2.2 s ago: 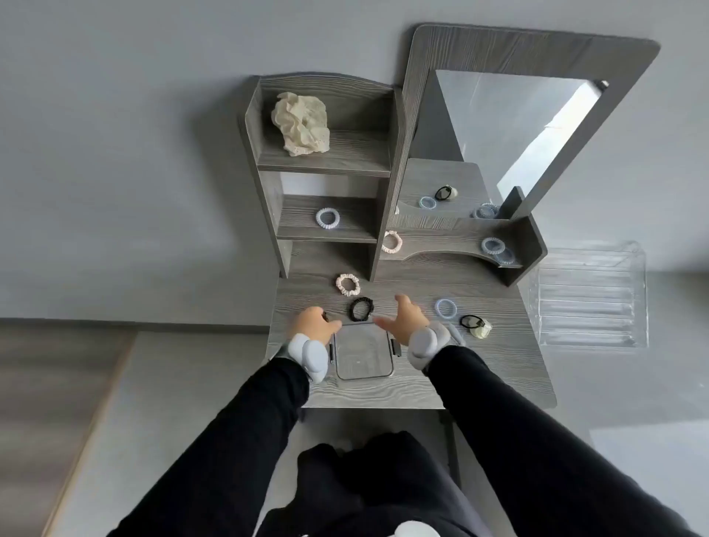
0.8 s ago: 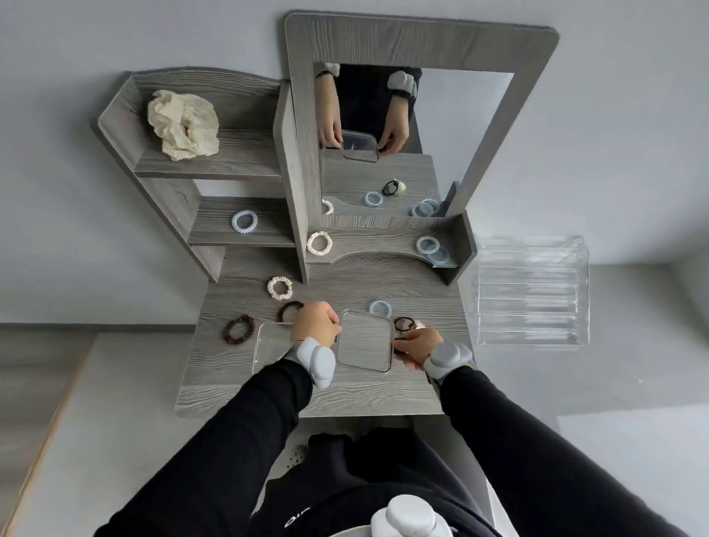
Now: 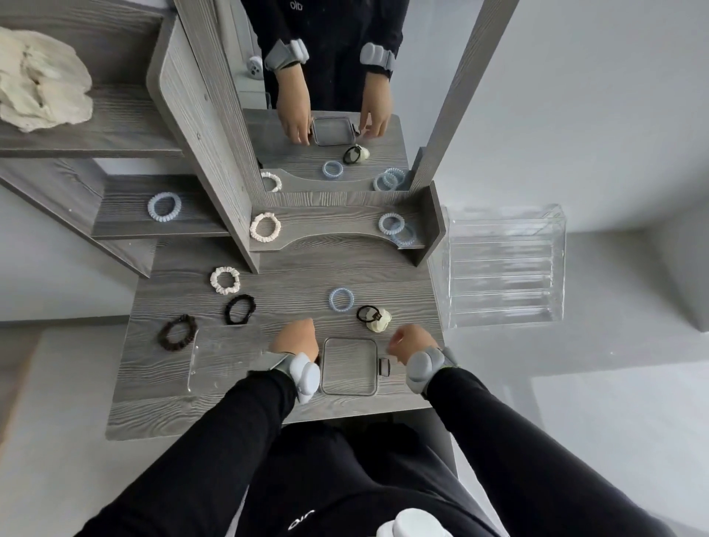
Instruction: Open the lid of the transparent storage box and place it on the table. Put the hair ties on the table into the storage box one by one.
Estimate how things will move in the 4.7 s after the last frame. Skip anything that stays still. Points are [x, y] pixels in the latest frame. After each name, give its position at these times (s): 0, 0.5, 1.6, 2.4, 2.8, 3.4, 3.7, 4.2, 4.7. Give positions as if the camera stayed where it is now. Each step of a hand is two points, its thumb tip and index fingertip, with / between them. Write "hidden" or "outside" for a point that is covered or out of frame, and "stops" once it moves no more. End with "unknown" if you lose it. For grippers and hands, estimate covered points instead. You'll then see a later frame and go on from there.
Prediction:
blue spiral hair tie: [341, 299] [344, 299] [250, 308] [197, 344] [239, 361] [250, 369] stops
blue spiral hair tie: [403, 235] [402, 238] [291, 306] [225, 376] stops
pale blue spiral hair tie: [164, 206] [164, 206] [164, 206] [164, 206] [164, 206] [164, 206] [164, 206] [165, 206] [179, 228]
left hand: [304, 339]/[309, 333] [347, 310]/[343, 296] [231, 295]/[227, 301] [163, 332]/[169, 334] [215, 341]/[222, 342] [227, 345]/[230, 346] [198, 281]/[203, 270] [170, 252]/[177, 225] [174, 253]/[191, 229]
right hand: [393, 351]/[392, 352] [409, 252]/[404, 236] [292, 288]/[292, 288] [229, 359]/[227, 360] [258, 331]/[251, 328] [282, 312]/[274, 314] [287, 275]/[279, 273] [336, 257]/[331, 227] [372, 257]/[370, 244]

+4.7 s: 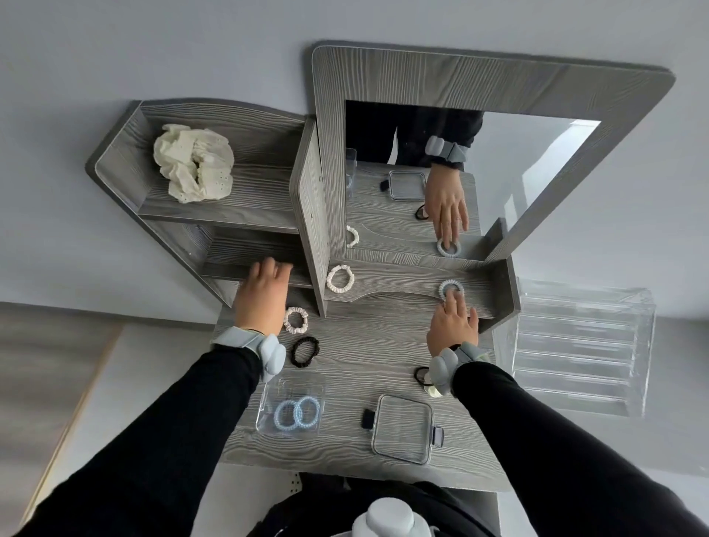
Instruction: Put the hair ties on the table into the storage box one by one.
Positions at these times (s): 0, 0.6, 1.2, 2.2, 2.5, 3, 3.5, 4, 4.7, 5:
pale blue spiral hair tie: [270, 275] [282, 305] [256, 365] [305, 396] [304, 390] [303, 388] [303, 388] [303, 388] hidden hidden
pale blue spiral hair tie: [451, 290] [368, 327] [285, 392] hidden hidden [289, 389] [289, 389] [289, 389] hidden hidden
brown scrunchie hair tie: [244, 366] [244, 366] [244, 366] [244, 366] [244, 366] [244, 366] [255, 364] [255, 351] [266, 362] [298, 382]
black scrunchie hair tie: [304, 351] [304, 351] [304, 351] [304, 351] [304, 351] [304, 351] [302, 357] [298, 342] [288, 399] [287, 401]
left hand: [265, 299]/[281, 277] [275, 294]/[279, 291] [247, 354]/[249, 352] [288, 386]/[290, 393] [292, 379]/[292, 378] [248, 344]/[248, 344] [242, 359]/[231, 354] [239, 349]/[240, 346] [241, 358]/[242, 355] [277, 376]/[279, 373]
right hand: [440, 322]/[438, 307] [364, 327]/[364, 326] [289, 382]/[288, 373] [332, 369]/[320, 370] [343, 364]/[331, 367] [316, 344]/[319, 341] [313, 350]/[316, 342] [304, 339]/[306, 335] [286, 391]/[285, 382] [320, 371]/[316, 365]

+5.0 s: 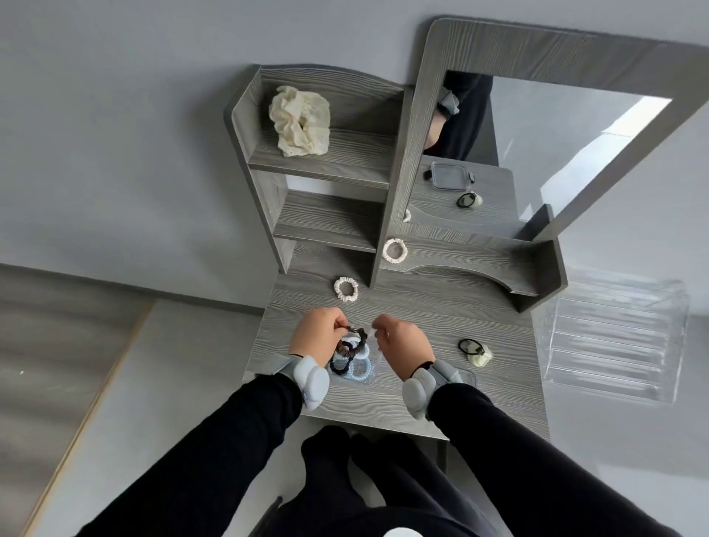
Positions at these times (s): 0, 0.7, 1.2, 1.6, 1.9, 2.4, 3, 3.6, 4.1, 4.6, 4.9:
brown scrunchie hair tie: [353, 341] [356, 361] [356, 361] [356, 361] [356, 361] [356, 361] hidden hidden hidden hidden hidden
pale pink scrunchie hair tie: [346, 289] [346, 289] [348, 288] [341, 292] [343, 288] [332, 292] [347, 345] hidden hidden hidden hidden
pale pink scrunchie hair tie: [394, 250] [394, 250] [392, 251] [393, 264] [377, 291] [343, 352] [343, 367] stops
black hair tie with cream flower: [475, 352] [475, 352] [475, 352] [475, 352] [475, 352] [475, 352] [475, 352] [475, 352] [470, 348] [466, 354] [438, 330]
left hand: [343, 327]/[344, 325] [352, 293]/[353, 300] [354, 293]/[347, 291] [344, 300]/[338, 301] [342, 283]/[335, 286] [322, 286]/[321, 283] [340, 333]/[341, 329] [372, 331]/[370, 334] [420, 315]/[419, 320] [405, 305]/[408, 312] [396, 280]/[395, 283]
right hand: [382, 326]/[375, 322] [411, 290]/[404, 286] [398, 266]/[395, 252] [392, 270]/[397, 268] [383, 284]/[386, 283] [351, 336]/[351, 336] [375, 341]/[367, 343] [416, 347]/[405, 346] [473, 350]/[468, 333] [478, 361]/[470, 345] [435, 332]/[435, 323]

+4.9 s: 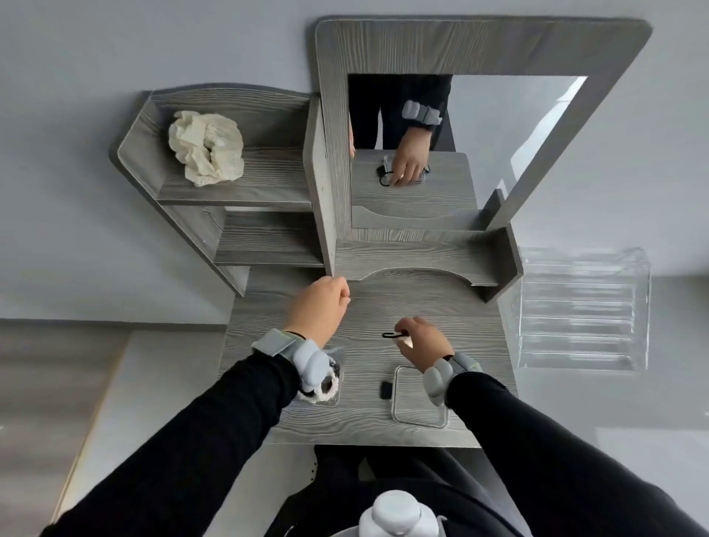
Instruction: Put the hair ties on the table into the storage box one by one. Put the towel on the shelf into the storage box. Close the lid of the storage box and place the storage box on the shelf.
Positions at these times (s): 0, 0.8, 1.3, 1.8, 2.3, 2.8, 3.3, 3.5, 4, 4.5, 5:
black hair tie with cream flower: [401, 337] [309, 314] [289, 361] [278, 397] [278, 397] [278, 397] hidden hidden hidden hidden hidden
cream ruffled cloth: [206, 147] [195, 147] [234, 214] [277, 312] [313, 364] [311, 371] stops
left hand: [346, 295]/[345, 297] [252, 213]/[211, 162] [222, 243]/[231, 219] [272, 310]/[273, 292] [306, 347]/[295, 338] [302, 355]/[297, 356] [301, 368]/[306, 361] [301, 368]/[304, 362] [358, 346]/[365, 348] [398, 383]/[393, 364] [402, 386]/[383, 392]
right hand: [397, 339]/[398, 329] [312, 312]/[315, 300] [305, 352]/[309, 340] [320, 348]/[322, 350] [324, 354]/[333, 361] [326, 358]/[333, 358] [327, 370]/[320, 351] [329, 371]/[319, 354] [412, 353]/[403, 343] [448, 398]/[458, 387] [437, 403]/[448, 397]

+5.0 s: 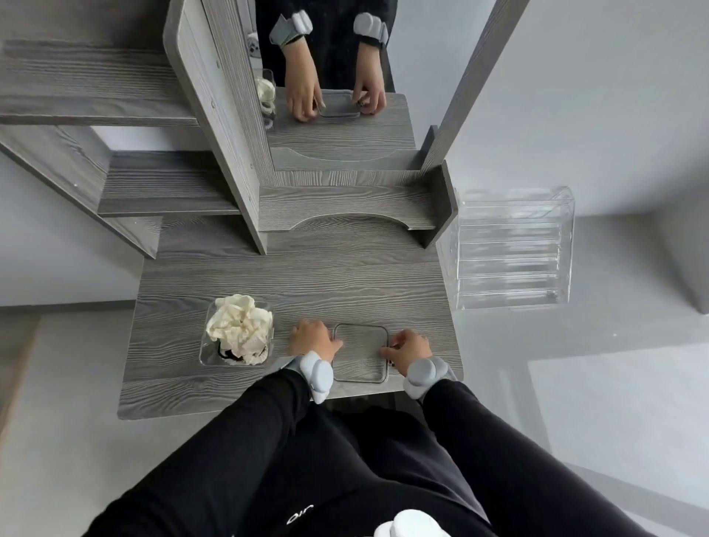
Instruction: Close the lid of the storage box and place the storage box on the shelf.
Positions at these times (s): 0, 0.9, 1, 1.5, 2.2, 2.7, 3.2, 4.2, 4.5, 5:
clear box lid with dark clips: [360, 353] [233, 303] [226, 311] [227, 333] [228, 334] [231, 334] [228, 327] [215, 313] [149, 252] [78, 174]
transparent storage box: [237, 334] [237, 334] [237, 334] [237, 334] [237, 334] [237, 334] [235, 332] [223, 321] [168, 262] [110, 193]
cream ruffled cloth: [240, 328] [240, 328] [240, 328] [240, 328] [240, 328] [240, 328] [236, 329] [225, 316] [168, 256] [110, 185]
left hand: [341, 339]/[322, 347] [213, 280]/[203, 290] [205, 290]/[193, 299] [202, 317]/[196, 321] [202, 327]/[200, 322] [206, 329]/[203, 323] [205, 320]/[191, 333] [192, 316]/[189, 324] [112, 254]/[124, 259] [57, 186]/[62, 182]
right hand: [378, 352]/[389, 345] [275, 298]/[274, 304] [267, 303]/[265, 308] [271, 324]/[275, 322] [271, 329]/[276, 323] [269, 330]/[274, 322] [269, 321]/[281, 324] [254, 320]/[266, 311] [205, 259]/[222, 250] [147, 190]/[170, 178]

